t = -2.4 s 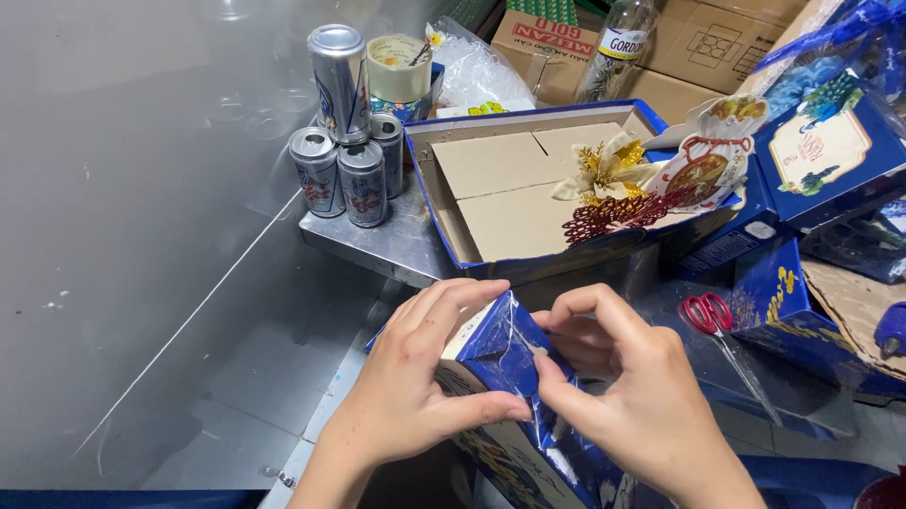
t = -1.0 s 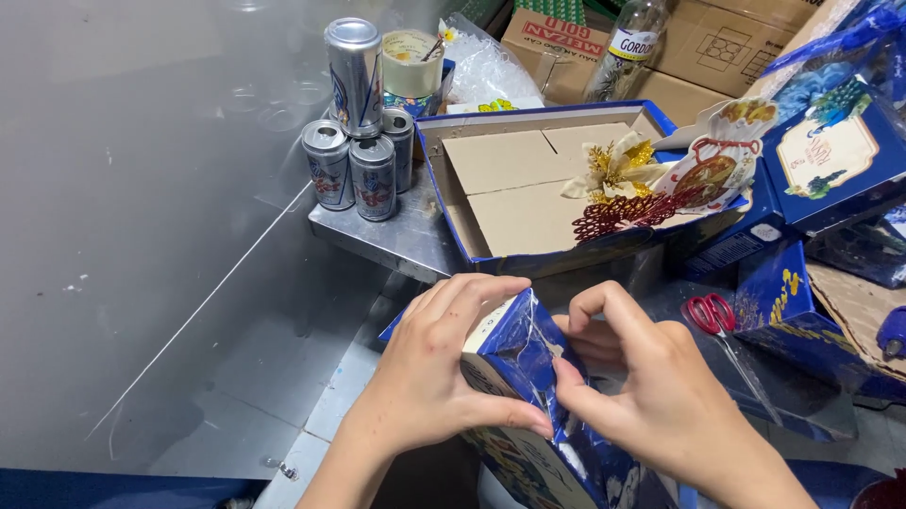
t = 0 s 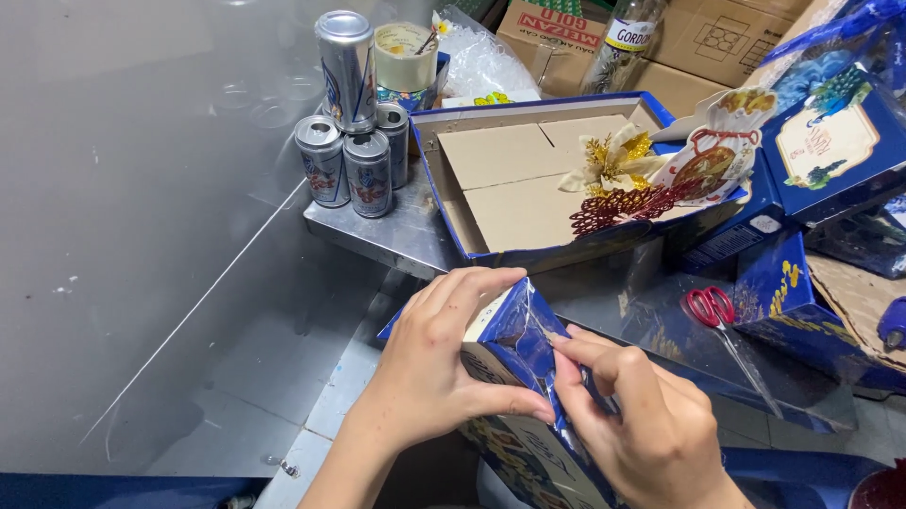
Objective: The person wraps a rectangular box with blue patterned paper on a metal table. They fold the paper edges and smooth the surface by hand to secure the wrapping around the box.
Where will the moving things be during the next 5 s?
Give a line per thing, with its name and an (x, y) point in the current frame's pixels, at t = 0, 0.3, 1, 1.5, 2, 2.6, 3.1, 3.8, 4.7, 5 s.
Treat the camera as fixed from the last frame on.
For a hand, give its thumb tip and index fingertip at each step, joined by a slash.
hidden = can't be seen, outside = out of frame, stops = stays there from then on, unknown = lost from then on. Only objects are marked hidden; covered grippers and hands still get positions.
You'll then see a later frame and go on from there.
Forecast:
blue patterned rectangular box: (546, 410) (546, 414) (564, 422) (572, 429) (569, 437) (546, 424) (541, 425) (543, 436) (546, 435) (562, 438)
left hand: (549, 419)/(523, 279) (545, 425)/(520, 280) (533, 419)/(508, 278) (527, 415)/(503, 283) (528, 413)/(505, 283) (538, 436)/(510, 289) (535, 441)/(513, 293) (534, 440)/(511, 301) (531, 440)/(507, 293) (534, 436)/(507, 293)
right hand: (565, 356)/(574, 349) (570, 355)/(618, 399) (690, 298)/(710, 301) (683, 355)/(735, 348) (810, 453)/(773, 409) (515, 347)/(531, 300) (533, 333)/(527, 305) (528, 356)/(537, 327) (533, 368)/(527, 341) (532, 377)/(538, 356)

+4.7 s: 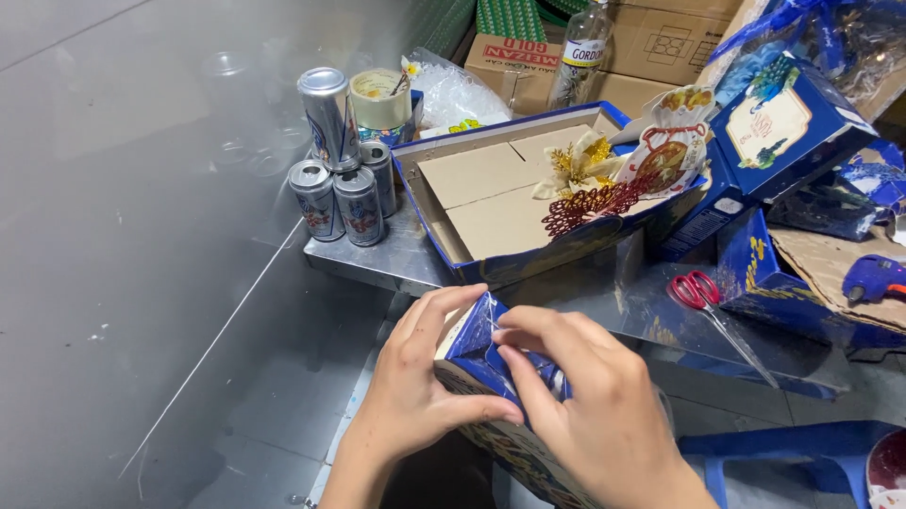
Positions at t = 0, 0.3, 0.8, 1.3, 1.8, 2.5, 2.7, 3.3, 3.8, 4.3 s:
blue patterned rectangular box: (531, 410) (546, 412) (554, 416) (561, 419) (561, 426) (559, 432) (560, 441) (549, 446) (542, 453) (538, 410)
left hand: (520, 418)/(485, 291) (523, 415)/(486, 292) (504, 398)/(484, 295) (509, 403)/(485, 296) (508, 398)/(485, 297) (489, 404)/(484, 302) (502, 414)/(483, 307) (525, 452)/(487, 311) (525, 460)/(487, 318) (523, 446)/(492, 304)
right hand: (513, 352)/(502, 328) (514, 361)/(515, 341) (505, 370)/(512, 340) (516, 355)/(525, 362) (511, 378)/(516, 366) (515, 373)/(514, 373) (516, 364)/(516, 361) (503, 370)/(536, 360) (514, 350)/(513, 348) (542, 328)/(600, 329)

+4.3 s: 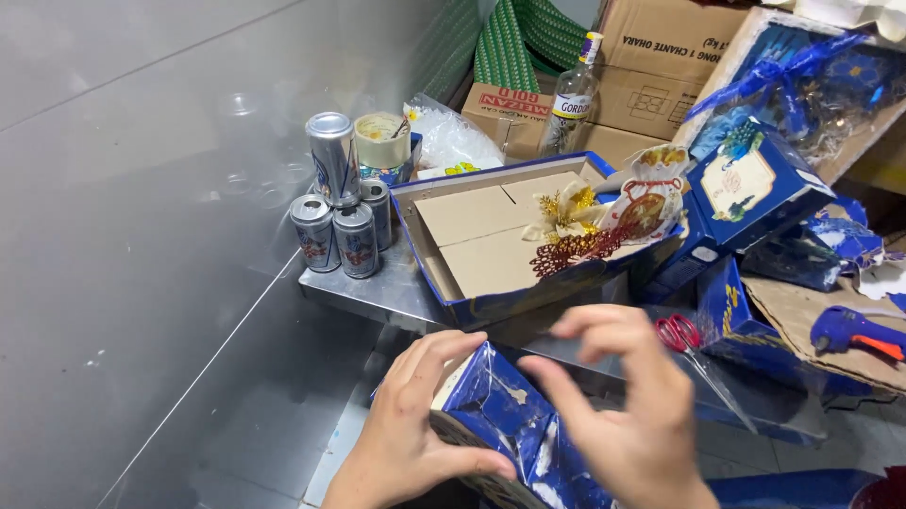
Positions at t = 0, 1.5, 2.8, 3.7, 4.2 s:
blue patterned rectangular box: (527, 441) (500, 393) (501, 399) stops
left hand: (513, 476)/(484, 339) (499, 421)/(481, 308) (498, 428)/(477, 310) stops
right hand: (529, 362)/(581, 363) (474, 359)/(519, 334) (479, 350)/(502, 336) (479, 344)/(508, 337) (490, 349)/(506, 366)

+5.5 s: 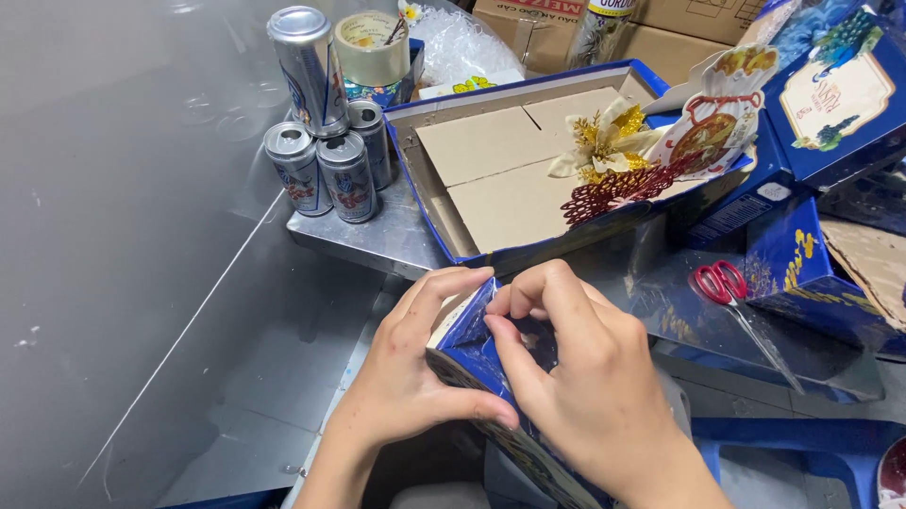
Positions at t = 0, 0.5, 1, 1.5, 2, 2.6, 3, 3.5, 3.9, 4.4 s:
blue patterned rectangular box: (524, 400) (521, 405) (526, 409) (524, 413) (526, 421) (527, 413) (536, 410) (549, 409) (553, 420) (553, 421)
left hand: (513, 427)/(487, 276) (513, 431)/(487, 279) (509, 440)/(487, 286) (504, 440)/(482, 287) (505, 448)/(486, 292) (509, 436)/(485, 286) (509, 430)/(484, 281) (509, 417)/(487, 282) (513, 395)/(492, 291) (507, 396)/(490, 286)
right hand: (506, 321)/(512, 316) (503, 320)/(529, 298) (504, 328)/(515, 268) (514, 316)/(523, 294) (528, 310)/(529, 305) (532, 367)/(512, 330) (564, 347)/(552, 317) (483, 418)/(554, 365) (490, 396)/(555, 383) (484, 395)/(561, 389)

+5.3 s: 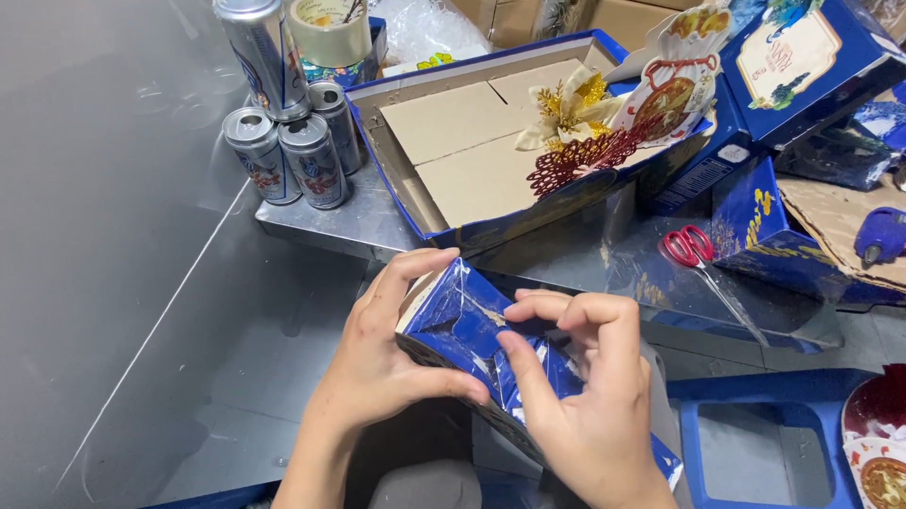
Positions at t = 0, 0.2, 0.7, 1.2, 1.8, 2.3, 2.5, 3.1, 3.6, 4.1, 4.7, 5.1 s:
blue patterned rectangular box: (521, 382) (522, 384) (525, 389) (528, 386) (539, 389) (544, 387) (541, 385) (498, 378) (487, 376) (490, 379) (493, 380) (502, 379)
left hand: (487, 399)/(453, 258) (487, 400)/(455, 259) (485, 413)/(458, 264) (490, 415)/(464, 263) (493, 403)/(463, 259) (501, 405)/(474, 261) (500, 406)/(473, 260) (496, 406)/(467, 258) stops
right hand: (508, 339)/(563, 330) (514, 325)/(567, 321) (525, 340)/(535, 374) (590, 347)/(606, 415) (648, 301)/(673, 317) (644, 313)/(678, 320) (567, 310)/(636, 340) (468, 297)/(481, 303) (463, 294)/(474, 300) (466, 293)/(498, 304) (470, 294)/(480, 297) (477, 317)/(514, 332)

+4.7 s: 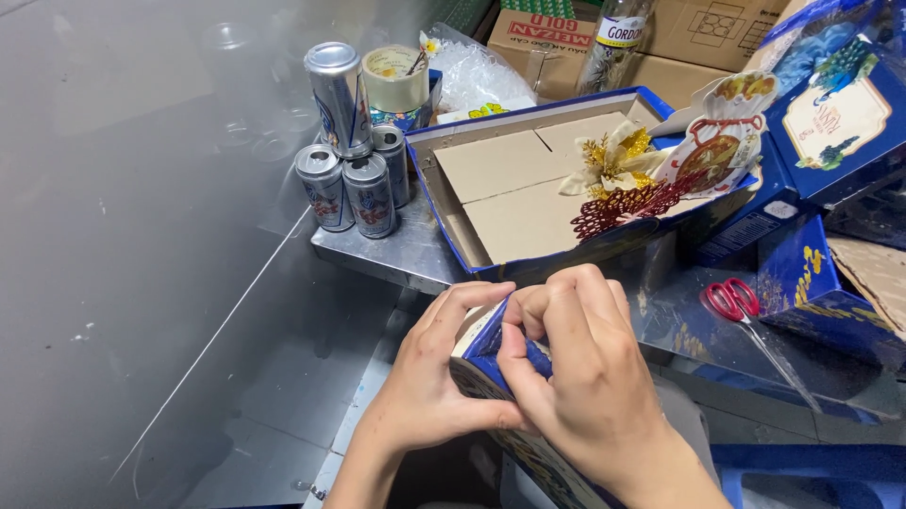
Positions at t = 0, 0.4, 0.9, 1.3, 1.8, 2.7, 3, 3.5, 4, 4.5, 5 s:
blue patterned rectangular box: (535, 413) (544, 413) (572, 425) (579, 436) (585, 443) stops
left hand: (530, 419)/(509, 292) (528, 419)/(511, 296) (533, 434)/(509, 298) (530, 437)/(506, 302) (531, 436)/(503, 303) (535, 441)/(510, 302) (536, 436)/(508, 302) (536, 438)/(510, 302) (539, 443)/(516, 306) stops
right hand: (517, 327)/(527, 331) (523, 350)/(560, 367) (741, 339)/(784, 367) (738, 378)/(757, 373) (817, 416)/(810, 385) (602, 445)/(622, 439) (610, 435)/(659, 446) (603, 430)/(647, 457) (605, 433)/(632, 449) (608, 435)/(636, 441) (619, 428)/(652, 452)

